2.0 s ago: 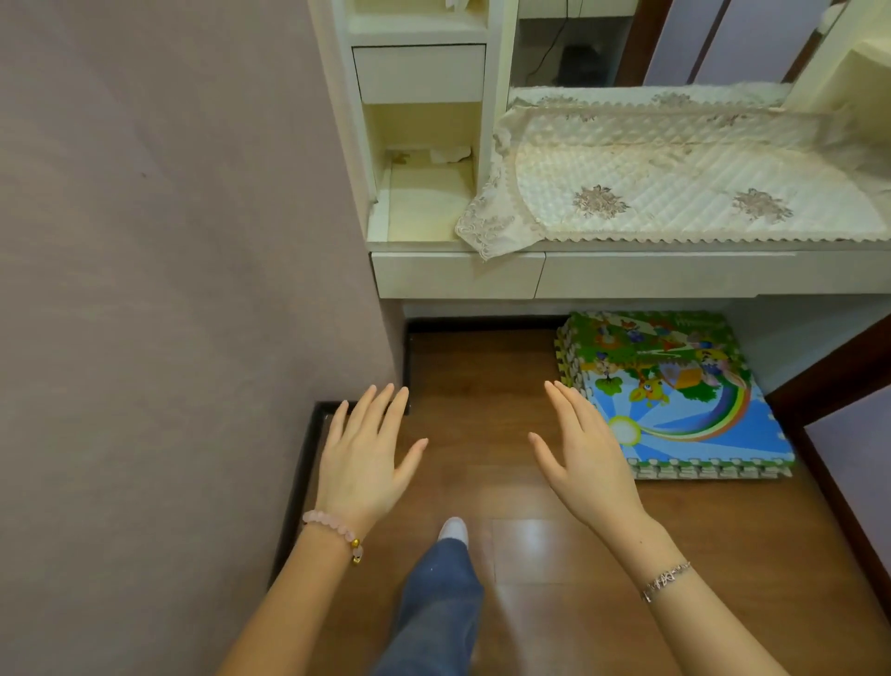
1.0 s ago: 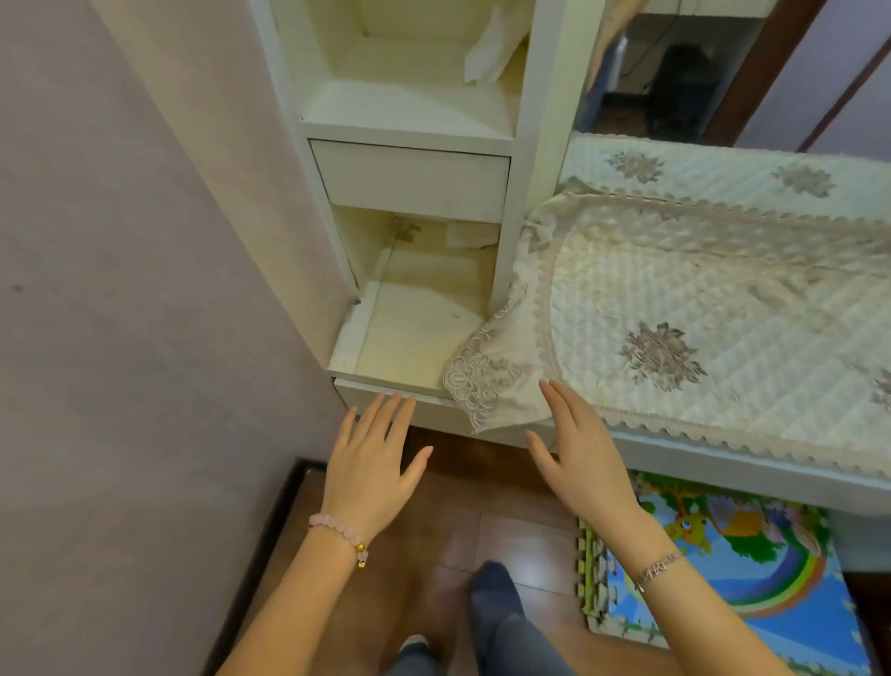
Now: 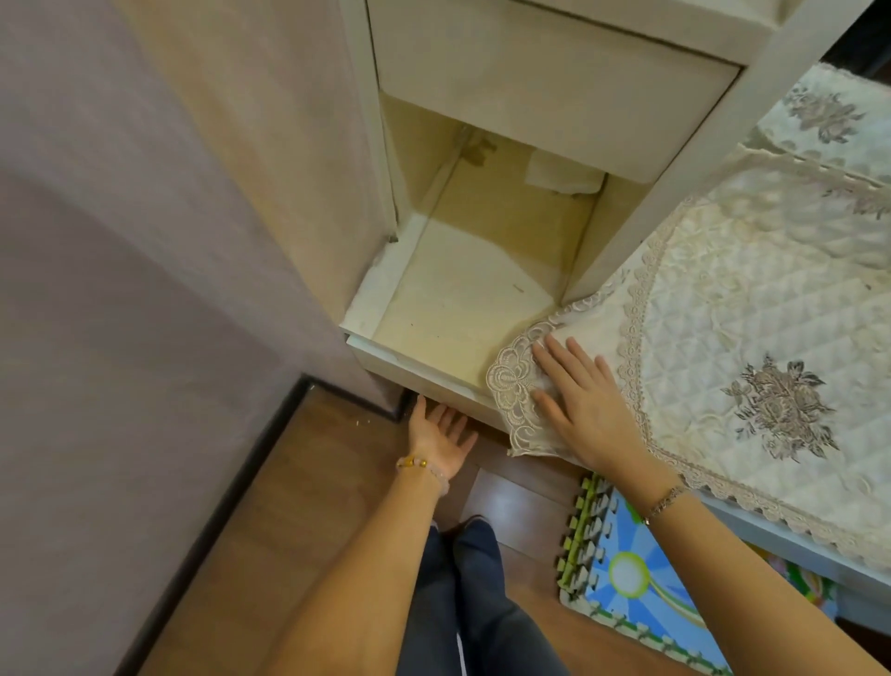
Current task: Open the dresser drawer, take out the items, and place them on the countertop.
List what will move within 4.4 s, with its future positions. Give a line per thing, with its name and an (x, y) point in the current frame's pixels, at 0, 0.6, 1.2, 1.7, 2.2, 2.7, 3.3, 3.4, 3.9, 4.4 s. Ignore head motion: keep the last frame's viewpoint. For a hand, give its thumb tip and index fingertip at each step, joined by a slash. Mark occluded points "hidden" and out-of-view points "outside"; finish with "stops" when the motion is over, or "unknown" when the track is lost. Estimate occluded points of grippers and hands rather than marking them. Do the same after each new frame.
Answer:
small cream drawer with wooden bottom: (425, 383) (437, 392) (447, 458) (424, 499) (455, 529) stops
left hand: (429, 392)/(451, 402) (424, 399)/(454, 405) (375, 506)/(410, 512) (344, 561)/(379, 561) (330, 589)/(346, 579) (374, 655)/(352, 566) (692, 587)/(671, 493) (730, 565)/(712, 479) (750, 518)/(766, 471) (713, 515)/(746, 473)
right hand: (535, 389)/(535, 343) (542, 407)/(539, 367) (544, 411)/(540, 373) (544, 421)/(542, 379) (544, 458)/(551, 406) (577, 601)/(605, 537) (806, 657)/(864, 612) (818, 650)/(875, 612) (758, 566)/(719, 539) (729, 541)/(690, 508)

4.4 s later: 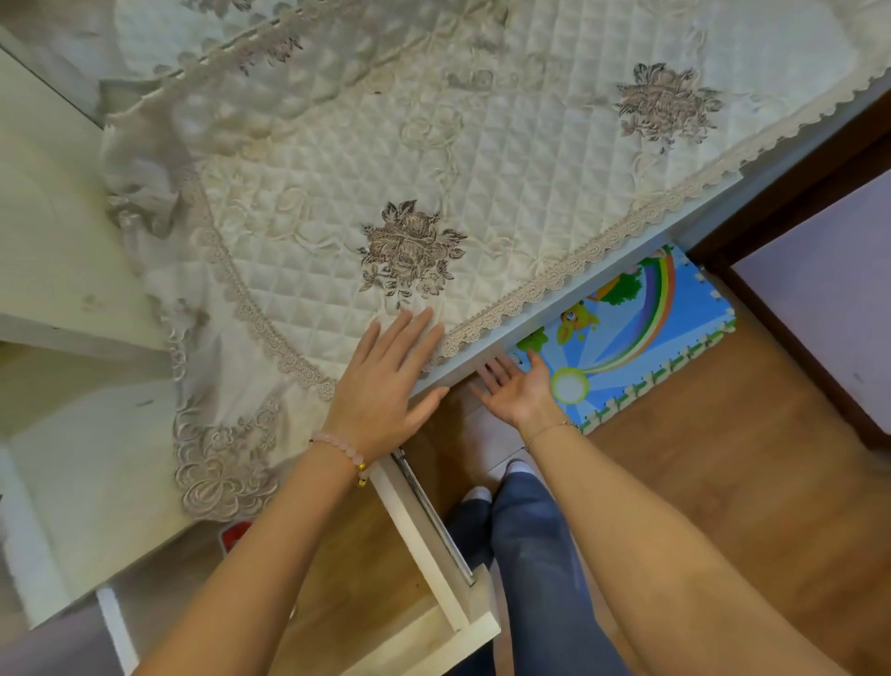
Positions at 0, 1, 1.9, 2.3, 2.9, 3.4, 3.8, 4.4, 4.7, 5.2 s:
wide cream drawer: (571, 297) (623, 404) (607, 410) stops
left hand: (444, 381)/(437, 323) (459, 414)/(440, 345) (553, 590)/(518, 498) outside/(549, 564) (806, 672)/(755, 545) outside outside outside outside/(838, 123) (846, 113)/(790, 86)
right hand: (521, 345)/(489, 349) (651, 525)/(607, 520) (740, 589)/(797, 517) outside/(865, 611) outside outside outside outside outside (860, 136)/(833, 137)

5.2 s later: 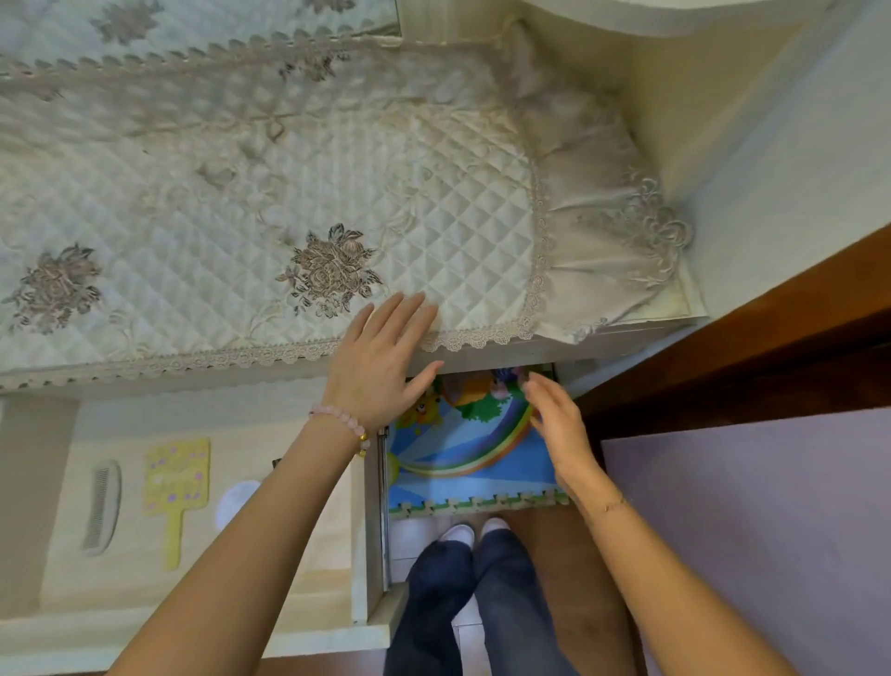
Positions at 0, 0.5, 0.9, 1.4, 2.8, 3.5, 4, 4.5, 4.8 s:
small cream drawer with wooden bottom: (536, 351) (545, 353) (543, 378) (548, 424) (549, 474) stops
left hand: (438, 356)/(427, 306) (437, 361)/(438, 309) (427, 371)/(429, 323) (430, 390)/(428, 328) outside/(368, 591) outside/(235, 643) (289, 656)/(266, 560) (483, 549)/(449, 478) (527, 488)/(492, 439)
right hand: (528, 383)/(525, 371) (528, 365)/(496, 363) (539, 404)/(502, 404) (554, 514)/(515, 501) outside/(613, 618) outside/(505, 620) (458, 640)/(488, 543) (607, 512)/(625, 440) (610, 485)/(619, 428)

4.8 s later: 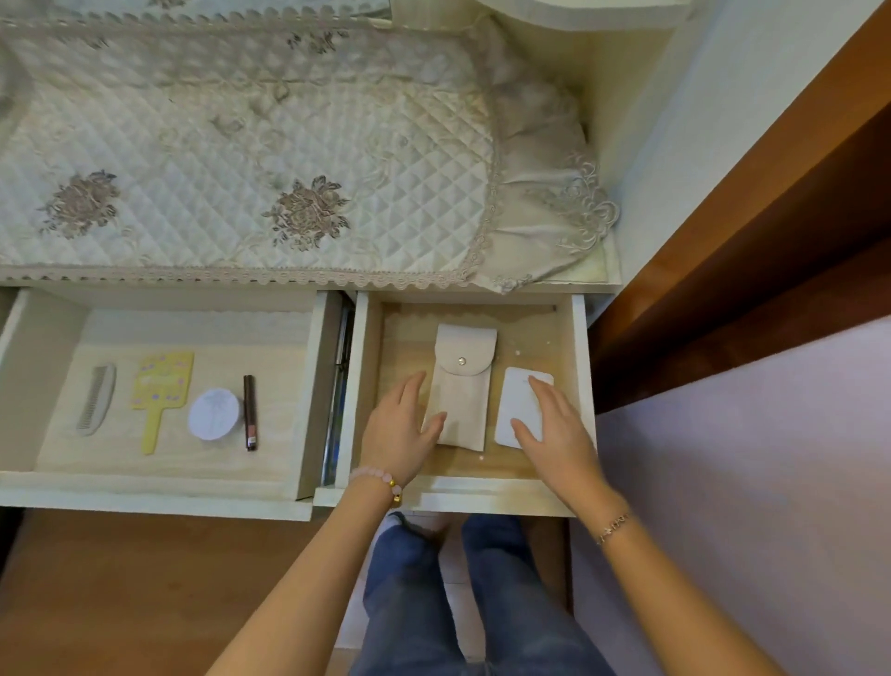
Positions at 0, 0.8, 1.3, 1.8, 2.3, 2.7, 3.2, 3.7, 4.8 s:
cream snap-button pouch: (461, 386) (463, 385) (450, 388) (435, 365) (392, 232) (410, 195) stops
white power bank: (522, 407) (514, 401) (510, 401) (503, 389) (485, 243) (474, 195) stops
thin silver cosmetic pencil: (434, 415) (434, 415) (434, 415) (434, 415) (434, 415) (434, 415) (434, 415) (434, 415) (460, 415)
left hand: (444, 408)/(423, 367) (461, 418)/(430, 390) (445, 416)/(422, 399) (413, 392)/(396, 376) (376, 263)/(359, 251) (388, 214)/(378, 207) (383, 209)/(373, 198) (379, 276)/(359, 245) (338, 415)/(323, 385)
right hand: (514, 414)/(532, 371) (491, 418)/(545, 375) (494, 416)/(532, 388) (509, 391)/(524, 372) (493, 252)/(502, 233) (488, 207)/(492, 182) (491, 200)/(500, 182) (505, 259)/(529, 215) (433, 402)/(457, 405)

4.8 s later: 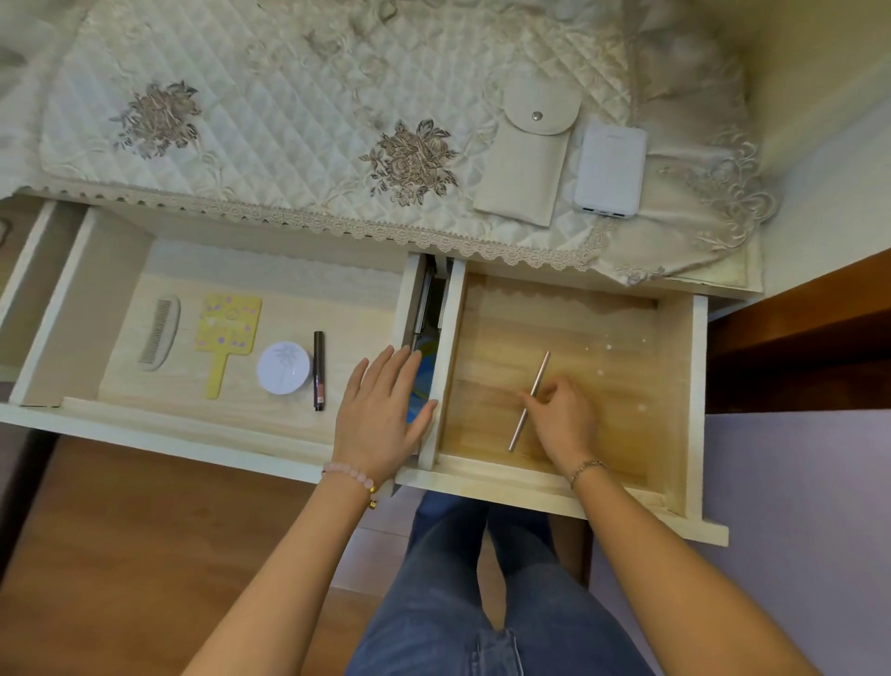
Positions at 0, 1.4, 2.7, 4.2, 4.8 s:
thin silver cosmetic pencil: (529, 401) (485, 364) (460, 170) stops
black cosmetic pen: (319, 371) (332, 363) (387, 145) (396, 148) (396, 148)
left hand: (431, 394)/(410, 357) (320, 400)/(324, 396) (382, 176)/(380, 171) (250, 358)/(223, 322) (140, 324)/(141, 295)
right hand: (516, 389)/(539, 394) (485, 362)/(484, 358) (462, 161)/(464, 160) (386, 334)/(405, 268) (274, 334)/(302, 288)

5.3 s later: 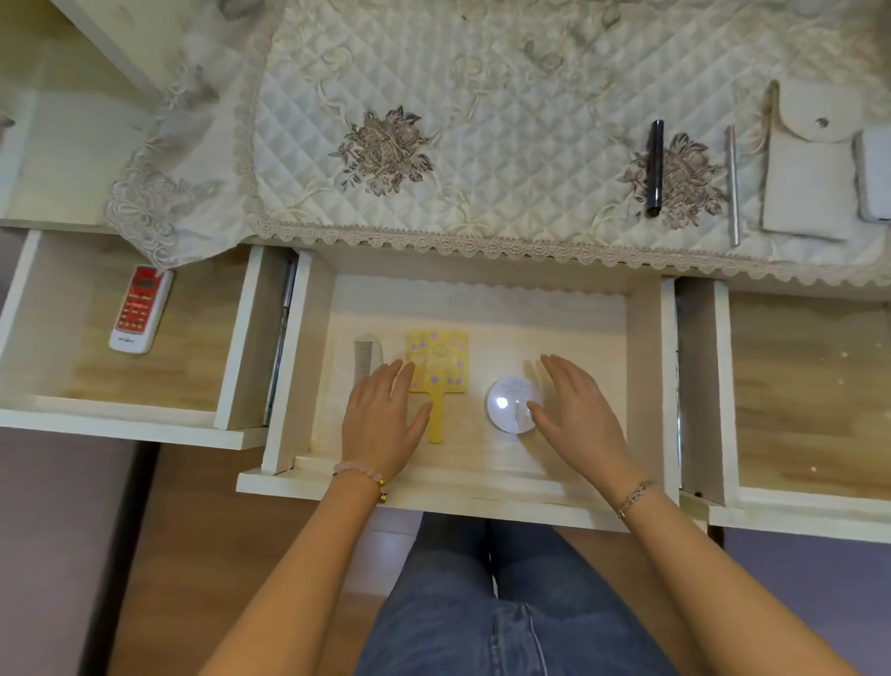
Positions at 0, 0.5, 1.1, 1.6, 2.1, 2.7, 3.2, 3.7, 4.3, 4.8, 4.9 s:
yellow hand mirror: (437, 371) (437, 370) (436, 360) (438, 338) (470, 164) (479, 144) stops
round white cosmetic jar: (512, 404) (512, 403) (518, 411) (550, 351) (588, 177) (586, 166) stops
left hand: (427, 401)/(407, 374) (443, 412)/(414, 396) (434, 403)/(423, 399) (437, 401)/(436, 390) (470, 222)/(466, 216) (480, 185)/(469, 183) (419, 266)/(388, 219) (345, 405)/(302, 358) (217, 351)/(193, 305) (199, 349)/(196, 304) (204, 352)/(200, 309)
right hand: (533, 398)/(546, 353) (498, 421)/(516, 373) (518, 407)/(529, 381) (563, 351)/(562, 335) (608, 183)/(613, 175) (609, 167)/(623, 152) (590, 248)/(633, 188) (516, 367)/(543, 308) (387, 349)/(421, 295) (338, 373)/(380, 332) (340, 372)/(382, 337)

